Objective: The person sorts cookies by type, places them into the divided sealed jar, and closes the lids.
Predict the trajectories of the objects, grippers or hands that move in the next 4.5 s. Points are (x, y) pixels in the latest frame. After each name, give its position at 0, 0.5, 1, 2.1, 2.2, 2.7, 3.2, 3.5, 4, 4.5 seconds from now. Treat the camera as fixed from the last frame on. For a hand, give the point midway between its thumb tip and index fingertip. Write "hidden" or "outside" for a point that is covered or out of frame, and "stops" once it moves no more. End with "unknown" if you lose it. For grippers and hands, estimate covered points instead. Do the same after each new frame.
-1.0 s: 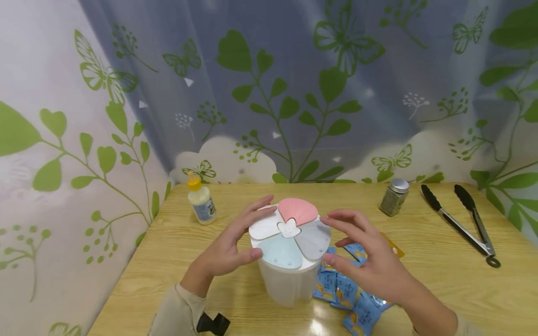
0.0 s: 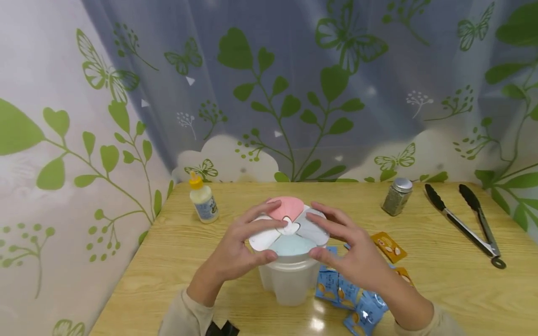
orange cookie packet: (389, 246) (389, 246) (389, 246) (389, 246) (389, 246) (384, 245) (384, 242) (385, 243) (387, 239) (379, 237)
left hand: (282, 235) (274, 219) (273, 216) (272, 216) (272, 216) (272, 216) (272, 217) (272, 217) (272, 218) (269, 215)
right hand: (307, 228) (307, 215) (316, 215) (370, 227) (373, 227) (383, 233) (378, 238) (378, 235) (382, 227) (372, 225)

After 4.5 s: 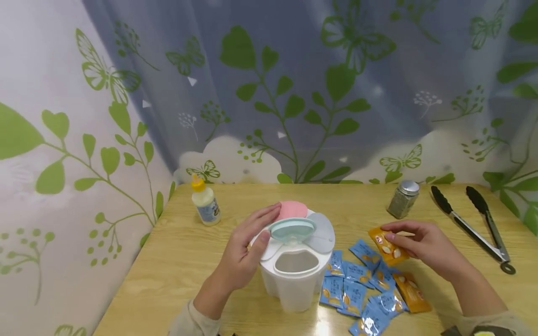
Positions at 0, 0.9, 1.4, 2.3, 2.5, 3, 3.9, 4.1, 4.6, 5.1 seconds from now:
orange cookie packet: (388, 245) (354, 244) (313, 234) hidden hidden hidden hidden hidden hidden hidden
right hand: (378, 228) (356, 226) (334, 228) (316, 245) (323, 243) (359, 245) (390, 263) (393, 269) (395, 277) (397, 274)

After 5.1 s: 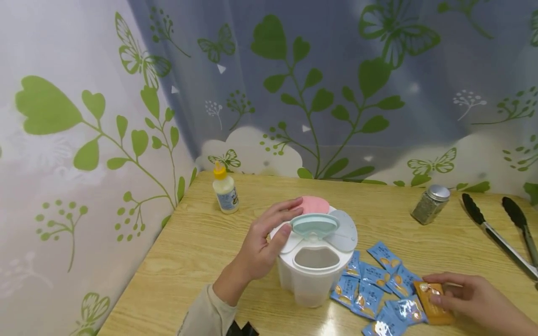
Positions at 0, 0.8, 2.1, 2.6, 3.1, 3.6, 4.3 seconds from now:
orange cookie packet: (434, 301) (420, 285) (363, 243) (332, 242) (317, 265) hidden hidden
right hand: (418, 281) (409, 263) (368, 231) (337, 231) (339, 232) (338, 230) (326, 227)

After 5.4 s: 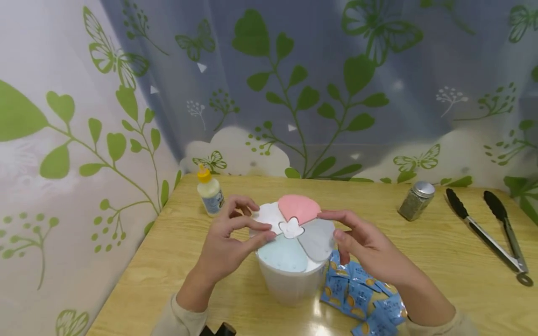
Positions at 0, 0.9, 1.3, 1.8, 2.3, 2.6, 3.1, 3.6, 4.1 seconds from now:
divided plastic jar with pastel flip lids: (292, 249) (301, 253) stops
left hand: (272, 231) (291, 239) (289, 230) (281, 218) unknown
right hand: (323, 224) (321, 235) (319, 221) (322, 215) (348, 217) (366, 223) (367, 235) (365, 243) (364, 240)

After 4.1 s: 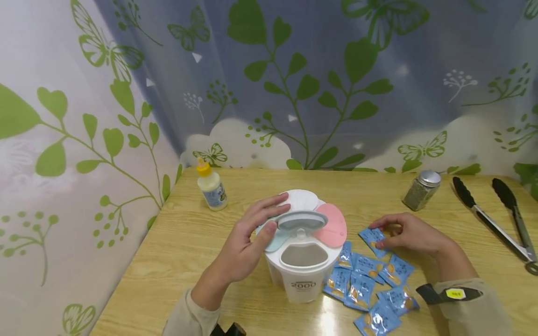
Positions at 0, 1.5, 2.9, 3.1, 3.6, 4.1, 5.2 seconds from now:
blue cookie packet: (375, 241) (380, 221) (300, 263) hidden hidden hidden hidden
right hand: (367, 232) (382, 204) (331, 236) (346, 235) (364, 239) (376, 249) (393, 261)

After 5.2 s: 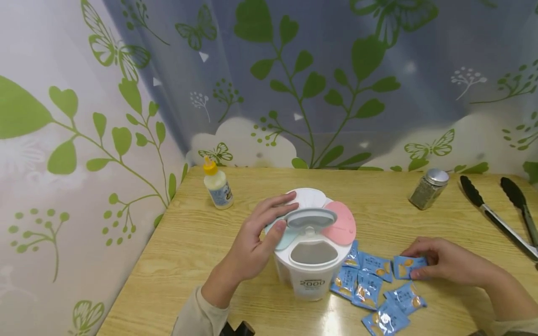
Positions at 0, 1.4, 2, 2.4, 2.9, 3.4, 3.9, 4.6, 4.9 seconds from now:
blue cookie packet: (409, 268) (390, 244) (372, 226) (326, 228) hidden hidden hidden hidden hidden
right hand: (400, 260) (395, 238) (380, 224) (347, 229) (345, 235) (368, 228) (376, 245) (381, 279) (381, 299)

